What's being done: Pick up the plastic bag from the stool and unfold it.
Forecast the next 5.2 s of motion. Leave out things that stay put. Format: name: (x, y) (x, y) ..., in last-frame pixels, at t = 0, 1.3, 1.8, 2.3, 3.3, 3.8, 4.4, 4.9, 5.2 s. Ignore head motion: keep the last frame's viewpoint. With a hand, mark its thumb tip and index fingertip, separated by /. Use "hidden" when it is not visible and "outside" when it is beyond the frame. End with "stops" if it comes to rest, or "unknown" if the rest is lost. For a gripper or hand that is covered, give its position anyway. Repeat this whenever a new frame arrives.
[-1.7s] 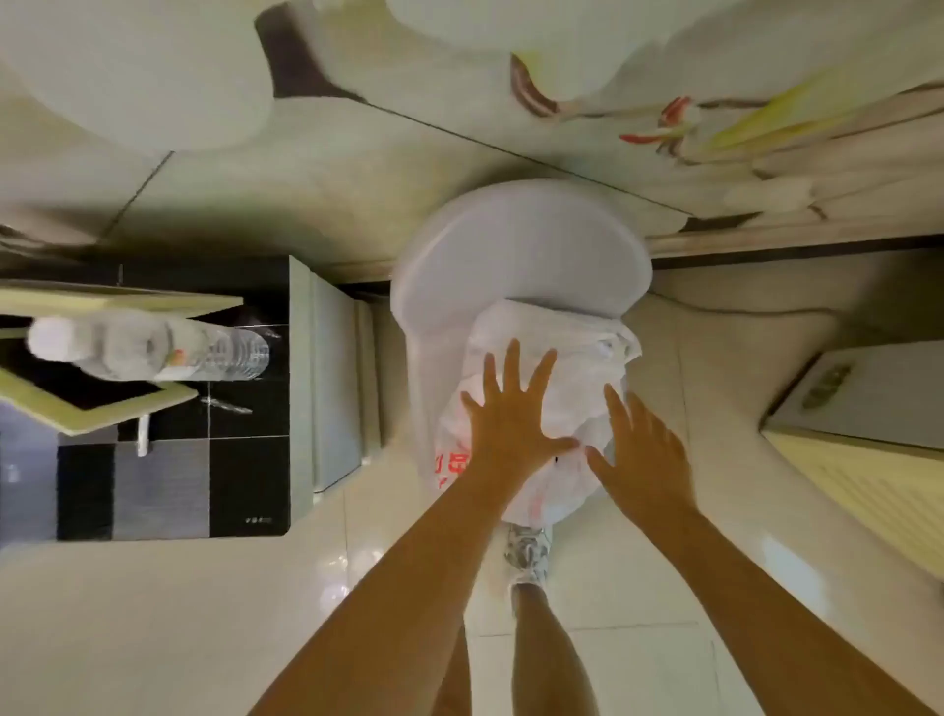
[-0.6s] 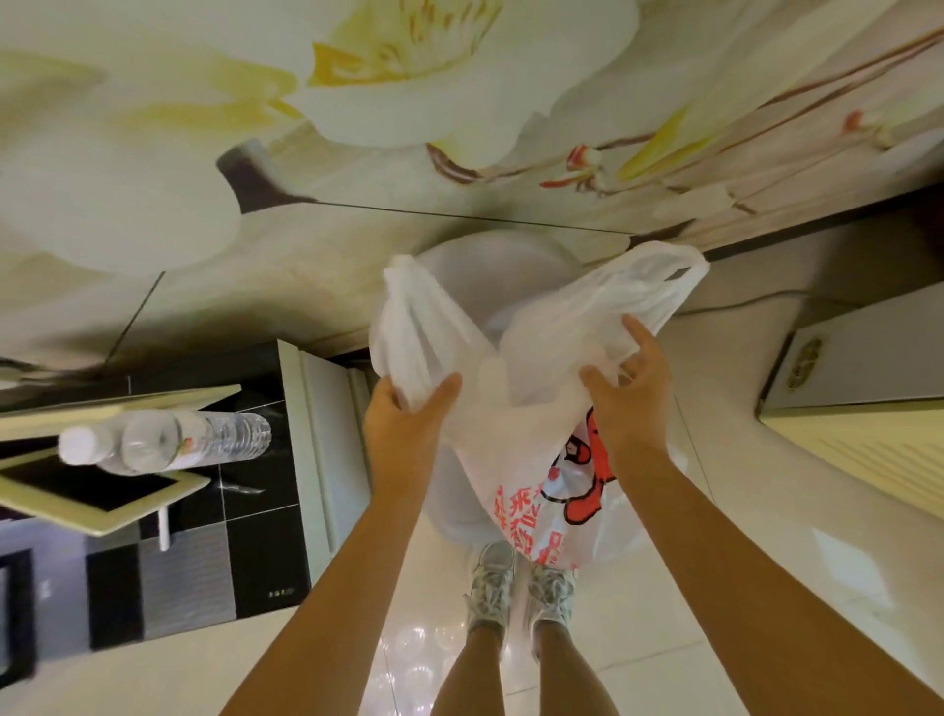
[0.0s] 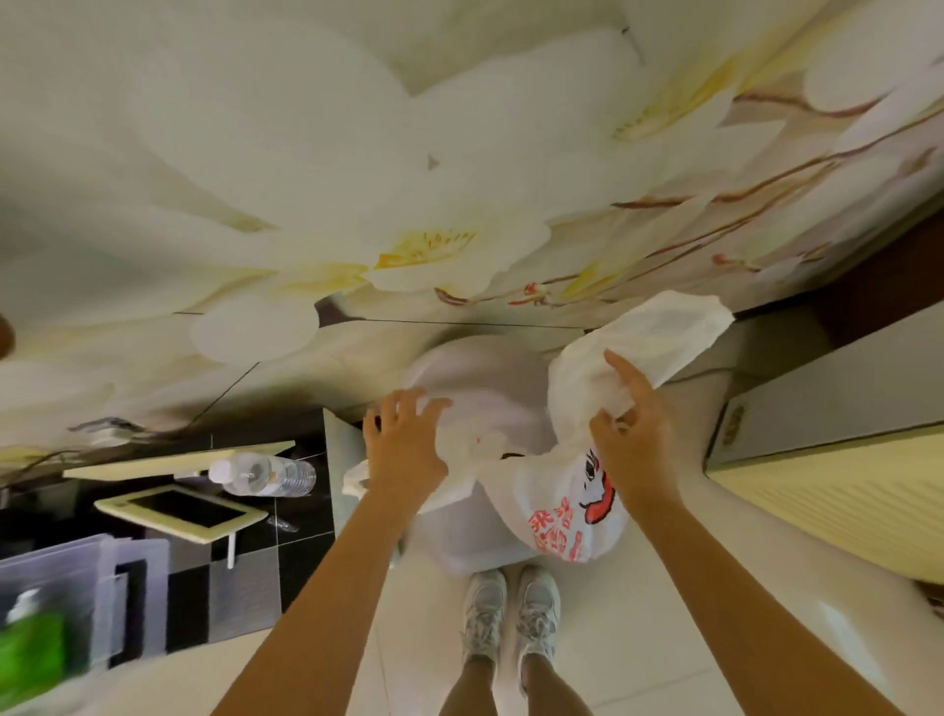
white printed plastic bag: (561, 472) outside hidden hidden hidden hidden hidden hidden hidden
left hand: (443, 454)/(445, 394) outside unknown
right hand: (601, 410)/(608, 358) outside unknown

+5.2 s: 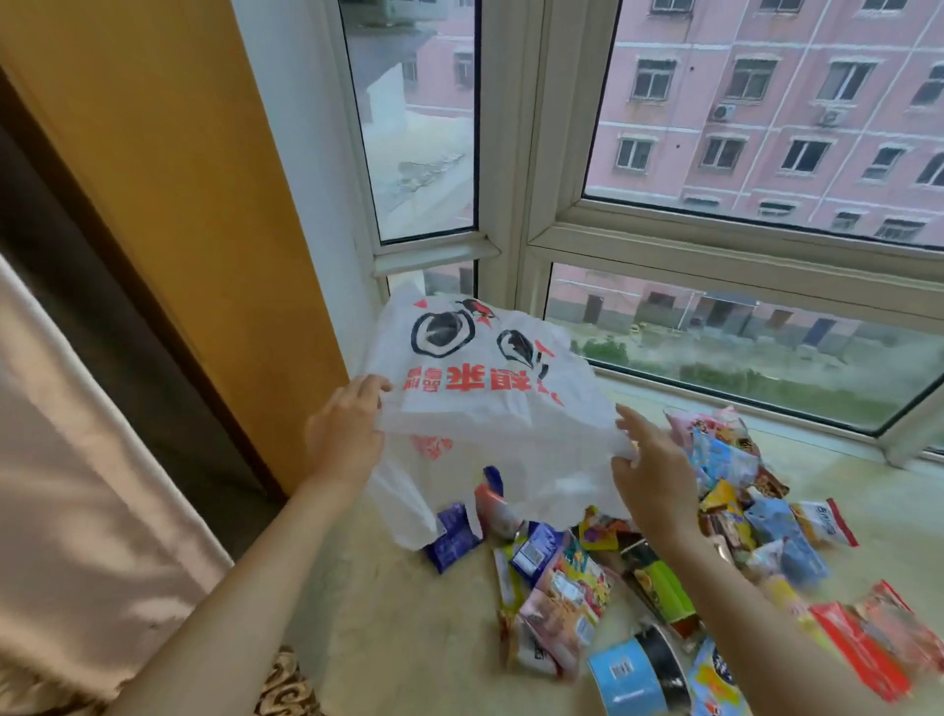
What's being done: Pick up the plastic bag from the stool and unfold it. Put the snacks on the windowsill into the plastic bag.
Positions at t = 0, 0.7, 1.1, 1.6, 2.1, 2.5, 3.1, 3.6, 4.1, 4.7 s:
white printed plastic bag: (487, 413) (487, 465) (459, 443) (463, 455) (484, 429) (474, 421) (483, 433) (475, 440) stops
left hand: (366, 422)/(386, 385) (415, 407)/(402, 420) (375, 388)/(358, 379) (448, 411)/(489, 406) unknown
right hand: (629, 460)/(622, 405) (568, 443)/(579, 421) (536, 403)/(546, 390) (520, 414)/(540, 376) (481, 506)/(493, 482) (483, 491)/(491, 493) (475, 475)/(484, 464) (491, 536)/(501, 520) (504, 598)/(536, 550) (532, 597)/(538, 540)

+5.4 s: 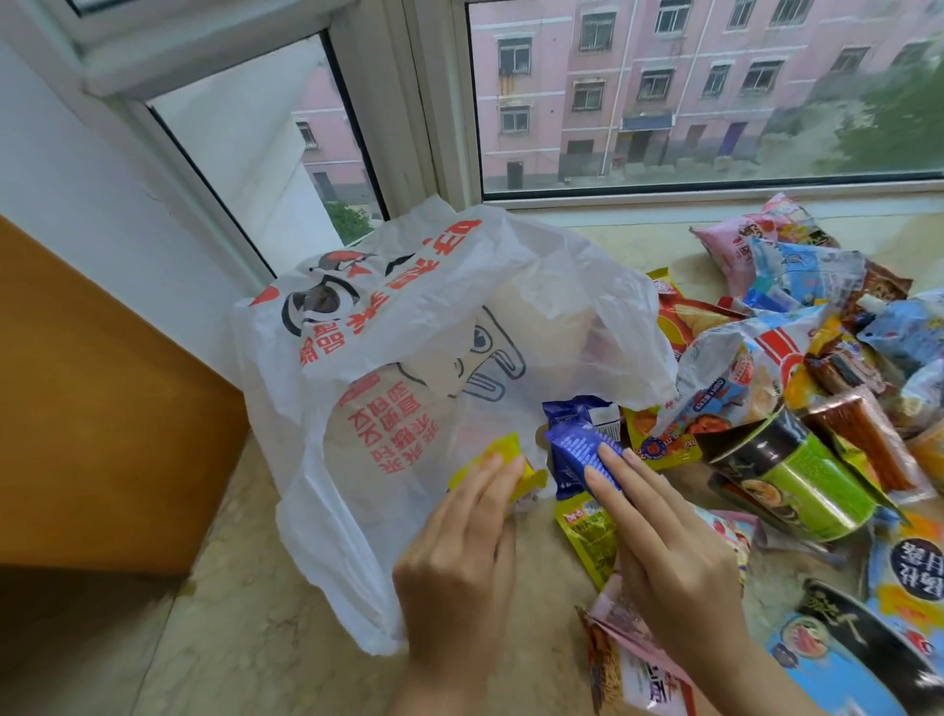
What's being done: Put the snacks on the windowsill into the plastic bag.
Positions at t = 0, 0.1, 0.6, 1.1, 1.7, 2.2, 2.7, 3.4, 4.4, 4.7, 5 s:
small yellow and red snack packet: (497, 469) (462, 435) (411, 414) stops
dark blue snack packet: (584, 455) (576, 445) (489, 415) (472, 391) stops
dark blue snack packet: (440, 529) (440, 529) (440, 529) (447, 521) (454, 513) (493, 582) (502, 628) (421, 390) (379, 424) (368, 433) (368, 433)
small red-capped snack tub: (474, 477) (474, 477) (474, 477) (474, 477) (474, 477) (484, 502) (494, 534) (537, 443) hidden hidden (471, 385)
left hand: (508, 503)/(518, 458) (476, 473)/(498, 431) (448, 467)/(450, 430) (477, 505)/(446, 462) (492, 556)/(463, 509) (499, 581)/(459, 518) (496, 613)/(474, 564) (428, 440)/(434, 404) (456, 450)/(427, 406) (500, 467)/(473, 405) (556, 493)/(531, 428)
right hand: (628, 506)/(597, 466) (622, 495)/(587, 455) (539, 449)/(493, 419) (483, 459)/(490, 430) (523, 599)/(527, 534) (529, 537)/(526, 483) (535, 565)/(500, 497) (565, 489)/(552, 415) (458, 396)/(476, 362) (488, 434)/(502, 376) (563, 493)/(582, 440)

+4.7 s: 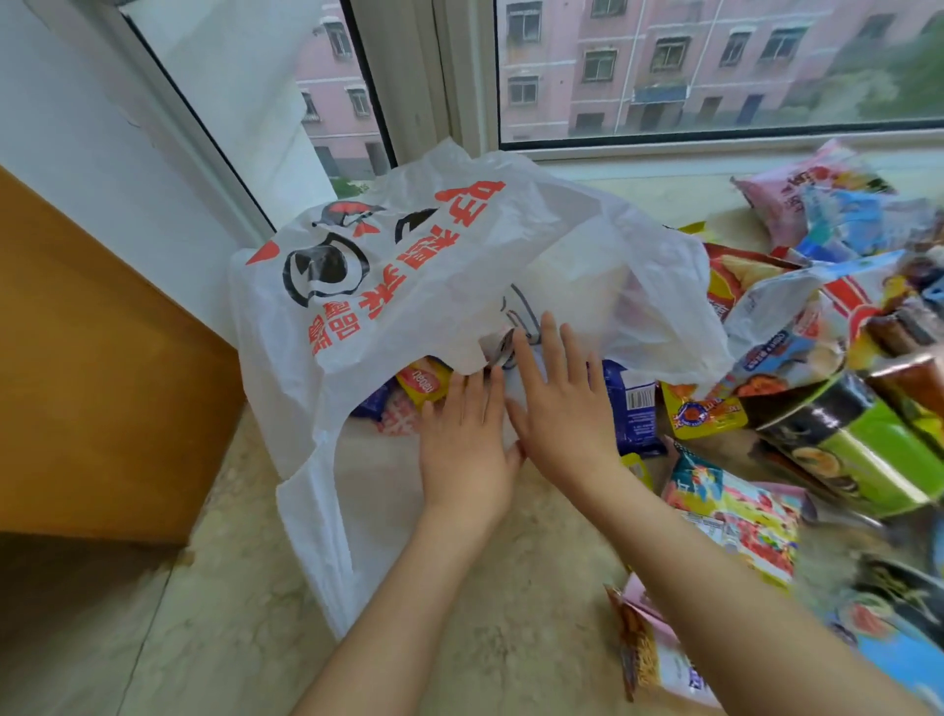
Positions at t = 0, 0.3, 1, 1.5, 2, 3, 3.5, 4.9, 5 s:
dark blue snack packet: (631, 407) (631, 407) (663, 439) (446, 447) (459, 428) stops
colorful pink snack bag: (733, 524) (733, 524) (733, 524) (733, 524) (733, 524) (721, 548) (558, 441) (407, 409) (407, 409)
left hand: (523, 432)/(493, 365) (586, 461)/(558, 390) (636, 444)/(622, 426) (414, 456)/(400, 455) (498, 427)/(402, 397) (743, 595)/(689, 497) (557, 463)/(505, 403) (344, 535)/(330, 425) (340, 503)/(361, 401)
right hand: (509, 397)/(525, 333) (596, 460)/(616, 404) (665, 537)/(684, 482) (601, 572)/(616, 515) (596, 563)/(612, 505) (682, 632)/(730, 520) (560, 526)/(607, 410) (660, 353)/(649, 243) (663, 353)/(642, 254)

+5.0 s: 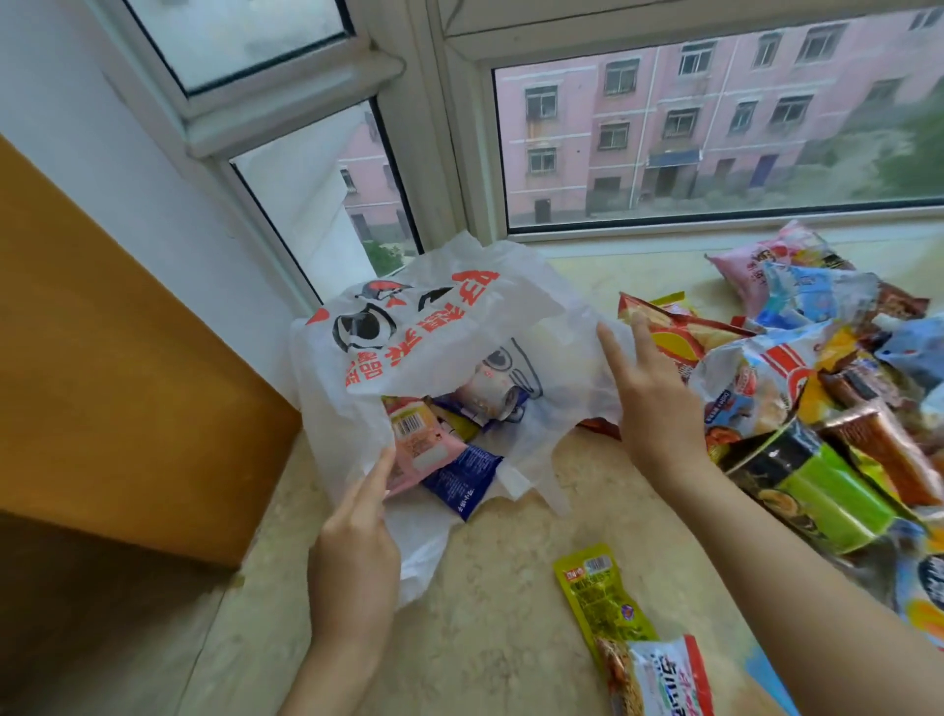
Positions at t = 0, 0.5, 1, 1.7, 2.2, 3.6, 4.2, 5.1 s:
white printed plastic bag: (450, 376) (433, 328) (459, 379) (452, 512) (432, 494) (435, 585) stops
yellow-green snack sachet: (602, 598) (602, 598) (602, 598) (602, 598) (602, 598) (602, 598) (602, 598) (677, 673)
white snack packet with red edge: (658, 678) (658, 678) (658, 678) (658, 678) (658, 678) (658, 678) outside outside
left hand: (370, 522)/(389, 441) (308, 356)/(353, 300) (212, 209)/(305, 177) (496, 480)/(551, 376) (393, 372)/(439, 297) outside/(601, 667) outside/(698, 704) (704, 704)/(685, 662)
right hand: (633, 405)/(608, 327) (599, 273)/(549, 239) (631, 168)/(561, 146) (634, 490)/(612, 384) (556, 524)/(564, 413) outside/(644, 651) outside/(714, 679) outside

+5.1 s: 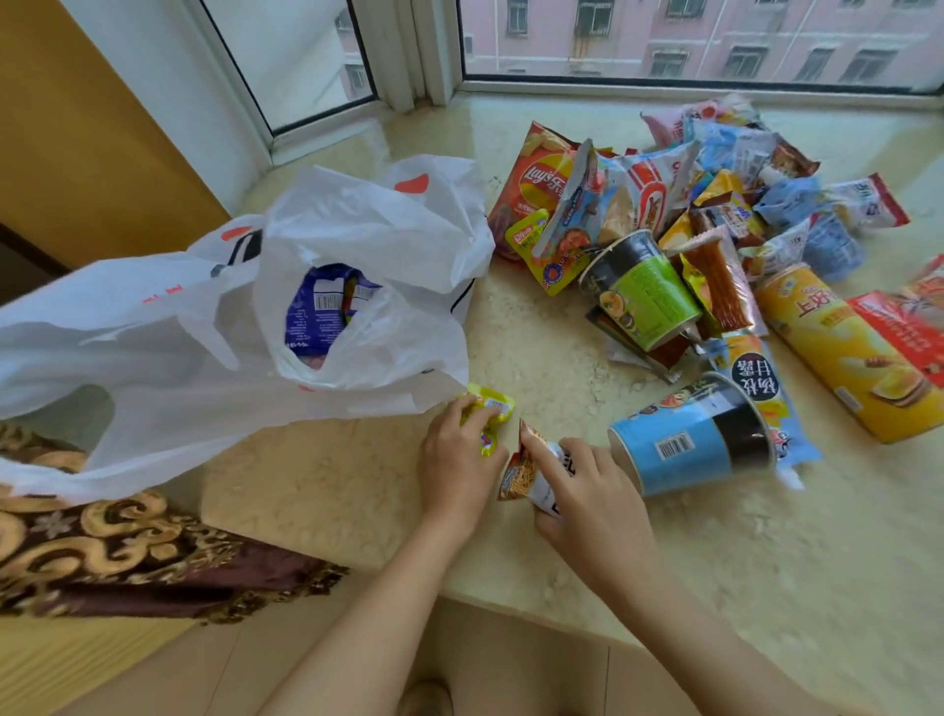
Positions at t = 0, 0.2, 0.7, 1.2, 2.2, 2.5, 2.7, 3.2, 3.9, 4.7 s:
yellow-green snack sachet: (488, 415) (453, 440) (282, 371) hidden hidden hidden hidden hidden hidden hidden
white snack packet with red edge: (537, 471) (512, 497) (223, 485) hidden hidden hidden hidden hidden hidden hidden
blue and black noodle cup: (689, 435) (689, 435) (689, 435) (689, 435) (689, 435) (689, 435) (693, 427) (666, 408) (684, 385) (658, 375)
blue and yellow spouted drink pouch: (760, 391) (760, 391) (760, 391) (760, 391) (760, 391) (760, 391) (760, 391) (760, 391) (741, 384) (703, 412)
left hand: (504, 439)/(499, 411) (457, 485)/(461, 436) (238, 415)/(227, 375) (241, 348)/(257, 339) (599, 496)/(574, 432) (656, 449)/(618, 377) (715, 431)/(659, 355) (684, 432)/(638, 362) (740, 418)/(693, 319) (710, 419)/(671, 363)
right hand: (549, 517)/(532, 433) (541, 532)/(512, 449) (318, 515)/(264, 441) (304, 380)/(294, 339) (641, 531)/(646, 467) (681, 512)/(710, 441) (684, 514)/(720, 426) (698, 476)/(719, 370) (727, 457)/(756, 376) (802, 448)/(754, 399)

